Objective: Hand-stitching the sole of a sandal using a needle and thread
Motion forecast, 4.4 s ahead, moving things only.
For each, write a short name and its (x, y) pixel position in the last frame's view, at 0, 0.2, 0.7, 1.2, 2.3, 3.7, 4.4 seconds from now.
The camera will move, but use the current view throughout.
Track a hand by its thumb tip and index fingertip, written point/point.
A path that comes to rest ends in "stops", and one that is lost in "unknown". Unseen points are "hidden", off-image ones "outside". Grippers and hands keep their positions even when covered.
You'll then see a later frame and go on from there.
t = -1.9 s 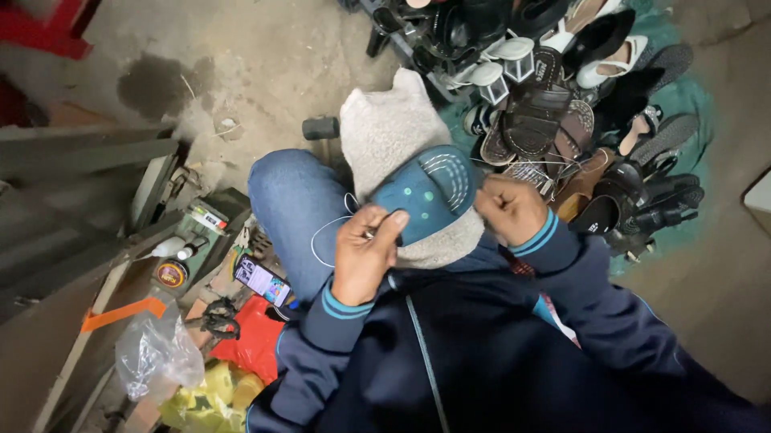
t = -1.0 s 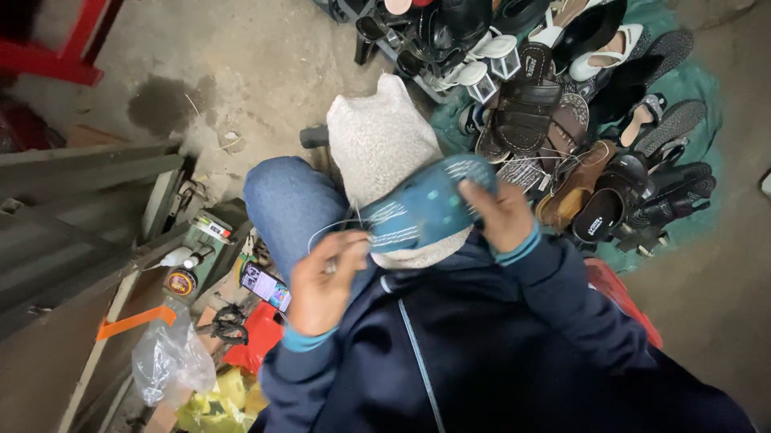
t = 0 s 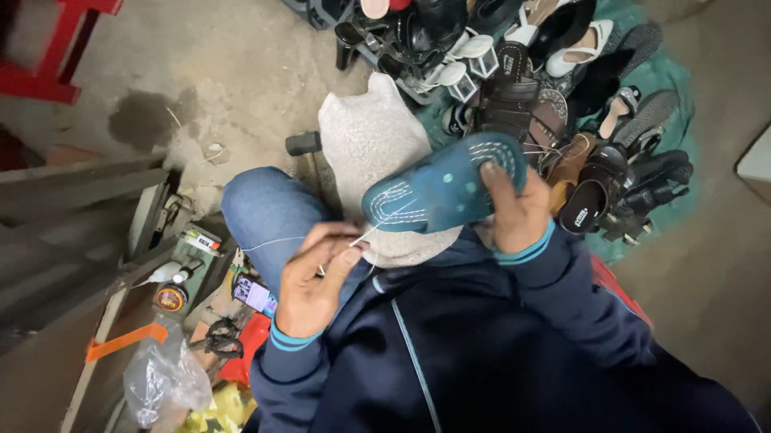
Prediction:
blue sandal with white stitching: (443, 188) (393, 206) (375, 207) (424, 201) (427, 212) stops
stitching awl needle: (325, 267) (314, 248) (257, 251) (334, 240) (384, 226) (376, 216) (378, 218)
white thread: (359, 241) (254, 248) (284, 251) (258, 220) (292, 231) (290, 210) (289, 218)
left hand: (355, 250)/(364, 250) (307, 230)/(331, 243) (257, 254)/(265, 256) (346, 238)/(342, 230) (387, 234)/(405, 219) (385, 222)/(402, 216) (388, 223)/(404, 213)
right hand: (480, 157)/(480, 177) (412, 199)/(425, 180) (387, 198)/(389, 190) (451, 184)/(454, 154) (450, 157)/(446, 166) (441, 157)/(441, 168) (441, 150)/(439, 161)

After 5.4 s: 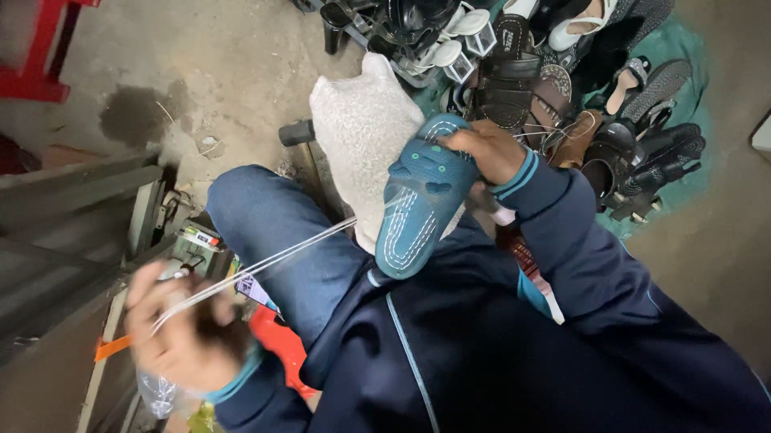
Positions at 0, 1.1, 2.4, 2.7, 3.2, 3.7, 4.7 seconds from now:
blue sandal with white stitching: (424, 195) (355, 213) (399, 164) (427, 134) (430, 153) (421, 150) (382, 165)
stitching awl needle: (199, 307) (308, 228) (314, 232) (309, 217) (352, 230) (322, 228) (283, 242)
white thread: (259, 266) hidden hidden hidden (392, 212) hidden hidden
left hand: (184, 289)/(185, 294) (323, 217)/(319, 186) (336, 211)/(340, 219) (335, 211)/(326, 193) (379, 231)/(356, 201) (333, 226)/(347, 236) (294, 230)/(307, 227)
right hand: (447, 151)/(438, 143) (404, 205)/(386, 177) (431, 138)/(424, 127) (470, 121)/(461, 93) (467, 100)/(464, 115) (459, 113)/(449, 118) (429, 140)/(412, 113)

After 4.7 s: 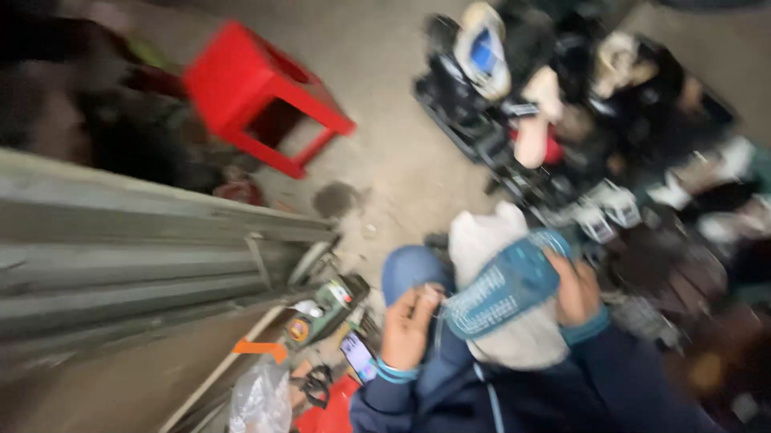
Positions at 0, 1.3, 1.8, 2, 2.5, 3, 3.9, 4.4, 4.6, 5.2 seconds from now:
blue sandal with white stitching: (508, 284) (521, 292) (522, 293) (522, 293) (522, 291) (521, 292) (528, 283) (523, 288) (524, 289) (575, 269)
stitching awl needle: (424, 303) (490, 312) (491, 302) (490, 307) (498, 302) (496, 303) (502, 299) (493, 302) (494, 302) (407, 328)
white thread: hidden (502, 302) (503, 310) (505, 306) (507, 301) (507, 301) (512, 291) (409, 344) (412, 344) (434, 304)
left hand: (436, 297)/(444, 300) (479, 327)/(496, 310) (479, 318)/(499, 302) (476, 324)/(497, 306) (482, 319)/(505, 306) (480, 318)/(504, 307) (486, 317)/(501, 302) (490, 312)/(507, 300) (492, 310)/(511, 298) (400, 320)/(408, 333)
right hand: (558, 277)/(547, 250) (526, 268)/(506, 263) (521, 270)/(513, 263) (523, 271)/(515, 264) (519, 273)/(510, 263) (518, 275)/(506, 269) (534, 260)/(513, 257) (519, 267)/(527, 258) (521, 266)/(530, 255) (598, 250)/(566, 235)

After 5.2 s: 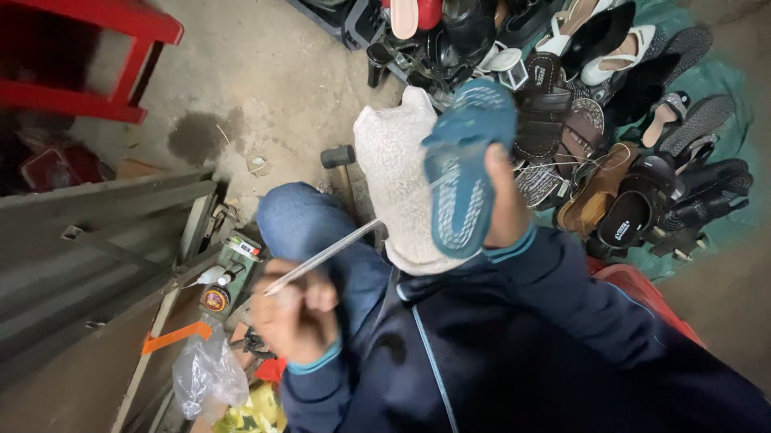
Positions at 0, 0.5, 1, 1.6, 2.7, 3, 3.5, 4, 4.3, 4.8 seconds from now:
blue sandal with white stitching: (471, 166) (514, 126) (409, 182) (355, 214) (383, 230) (391, 225) (393, 225) (427, 189) (453, 204) (446, 203)
stitching awl needle: (304, 295) (199, 333) (357, 212) (324, 227) (348, 247) (337, 249) (335, 264) (284, 243) (310, 258) (374, 272)
white thread: (328, 254) (321, 250) (296, 238) (317, 221) (321, 221) (317, 219) (317, 221) (323, 220) (328, 213) (307, 229)
left hand: (290, 290)/(308, 297) (168, 328)/(171, 316) (376, 202)/(372, 201) (333, 223)/(334, 230) (369, 238)/(367, 249) (330, 218)/(348, 225) (309, 222)/(321, 247) (306, 240)/(300, 233) (318, 267)/(318, 247) (371, 293)/(374, 276)
right hand: (491, 138)/(455, 126) (530, 143)/(511, 108) (410, 224)/(411, 185) (398, 219)/(399, 219) (382, 277)/(360, 187) (385, 260)/(375, 187) (387, 253)/(378, 189) (446, 171)/(434, 163) (491, 132)/(449, 149) (475, 136)/(436, 144)

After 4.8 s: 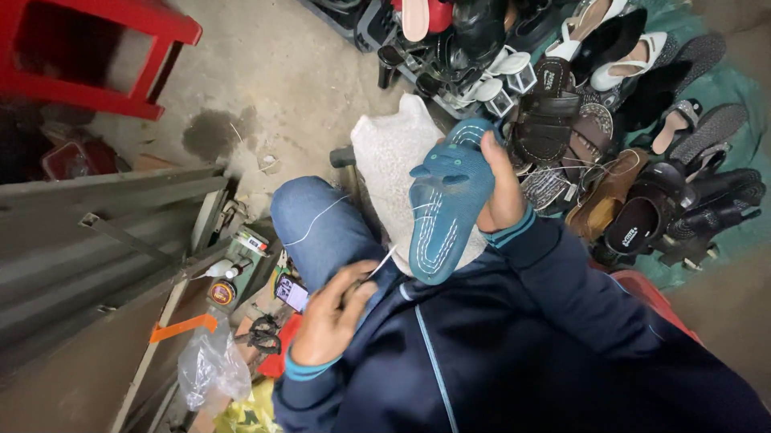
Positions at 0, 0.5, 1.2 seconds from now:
stitching awl needle: (378, 266) (410, 215) (407, 225)
left hand: (374, 286)/(378, 269) (408, 232)/(417, 215) (407, 240)/(418, 225)

